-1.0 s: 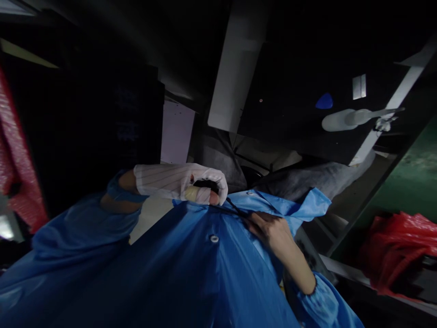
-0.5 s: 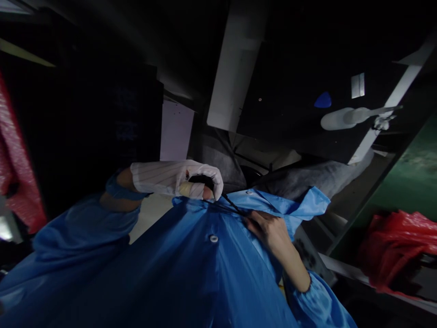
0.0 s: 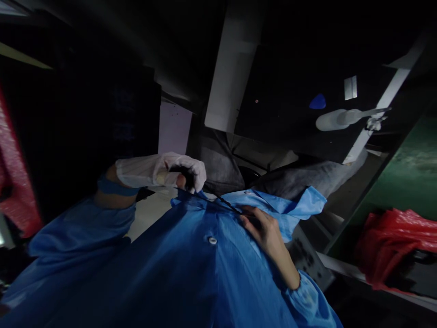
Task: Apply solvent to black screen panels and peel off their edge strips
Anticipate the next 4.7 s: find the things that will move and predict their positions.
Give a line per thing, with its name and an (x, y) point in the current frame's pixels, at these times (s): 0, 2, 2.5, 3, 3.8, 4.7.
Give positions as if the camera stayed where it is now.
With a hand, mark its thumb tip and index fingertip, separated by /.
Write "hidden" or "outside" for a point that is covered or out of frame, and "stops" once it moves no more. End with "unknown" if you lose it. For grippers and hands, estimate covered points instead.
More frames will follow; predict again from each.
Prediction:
black screen panel: (210, 196) (232, 209) (232, 209) (236, 212) (238, 214) (234, 211)
right hand: (240, 217)/(236, 212) (264, 213)/(259, 212) (265, 216)/(259, 216) (265, 218)/(261, 221) (264, 217)/(268, 226) (260, 221)/(257, 226)

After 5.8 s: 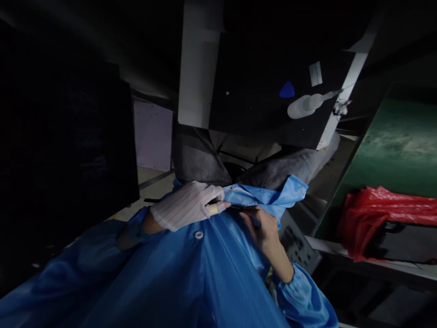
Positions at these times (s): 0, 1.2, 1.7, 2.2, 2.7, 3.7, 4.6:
black screen panel: (217, 204) (219, 215) (215, 208) (201, 189) (196, 186) (195, 183) (192, 182)
white plastic squeeze bottle: (306, 107) (306, 107) (306, 107) (306, 107) (320, 107) (242, 205) (243, 213)
left hand: (224, 199)/(216, 204) (220, 220)/(212, 218) (219, 205)/(212, 207) (213, 170)/(197, 179) (205, 163)/(193, 169) (202, 156)/(196, 164) (197, 156)/(188, 162)
right hand: (242, 212)/(239, 215) (238, 218)/(239, 225) (237, 212)/(237, 217) (280, 178)/(298, 161) (300, 118)/(306, 121) (242, 206)/(247, 205) (244, 213)/(245, 213)

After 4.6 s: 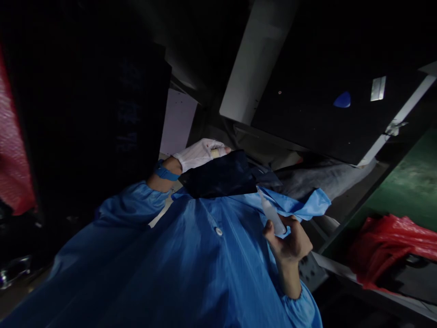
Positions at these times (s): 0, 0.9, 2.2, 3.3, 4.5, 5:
black screen panel: (220, 176) (217, 174) (234, 201) (243, 214) (244, 210) (243, 209)
white plastic squeeze bottle: (272, 217) (275, 223) (353, 128) stops
left hand: (229, 152)/(221, 156) (223, 147)/(215, 153) (260, 189)/(223, 194) (251, 203)/(227, 206) (256, 196)/(228, 203) (255, 196)/(229, 200)
right hand: (270, 216)/(271, 218) (271, 222)/(272, 225) (255, 228)/(265, 206) (267, 222)/(262, 224) (259, 218)/(258, 225) (256, 218)/(253, 221)

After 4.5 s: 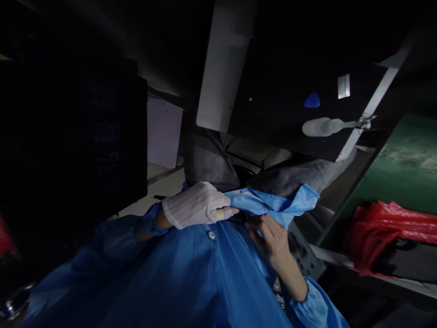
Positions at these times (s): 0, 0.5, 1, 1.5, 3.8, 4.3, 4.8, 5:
black screen panel: (231, 217) (231, 215) (229, 212) (226, 211) (228, 223) (245, 230) (228, 235) (235, 237)
left hand: (238, 205)/(212, 213) (237, 204)/(214, 210) (235, 202)/(218, 209) (229, 196)/(213, 210) (197, 232)/(209, 218) unknown
right hand: (248, 222)/(247, 230) (246, 222)/(244, 225) (247, 222)/(245, 224) (247, 224)/(245, 227) (271, 237)/(266, 239) (274, 242)/(270, 245) (277, 252)/(271, 252) (276, 248)/(271, 249)

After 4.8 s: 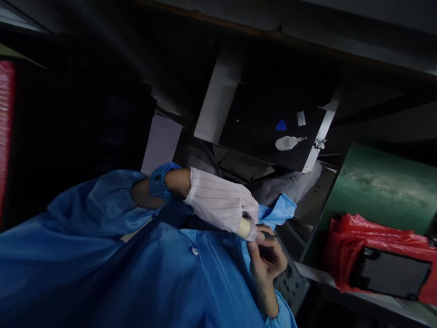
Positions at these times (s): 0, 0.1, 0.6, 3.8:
right hand: (253, 240)/(249, 243) (252, 238)/(249, 242) (254, 227)/(251, 234) unknown

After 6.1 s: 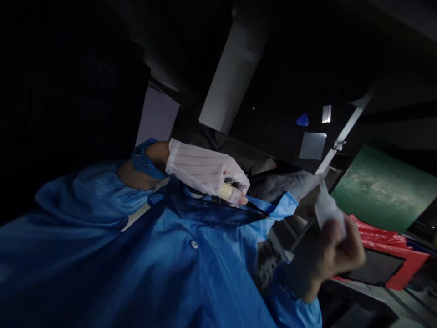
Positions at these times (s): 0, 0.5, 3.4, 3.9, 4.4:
black screen panel: (218, 210) (210, 207) hidden hidden (208, 198)
white plastic squeeze bottle: (328, 211) (288, 105) (284, 110) stops
thin square metal pry sheet: (313, 146) (313, 146) (254, 203) (246, 206) (242, 208)
left hand: (242, 198)/(228, 206) (235, 192)/(212, 197) unknown
right hand: (320, 214)/(317, 203) (275, 115)/(289, 91) (251, 201)/(255, 202) (246, 206)/(246, 210) (243, 210)/(240, 215)

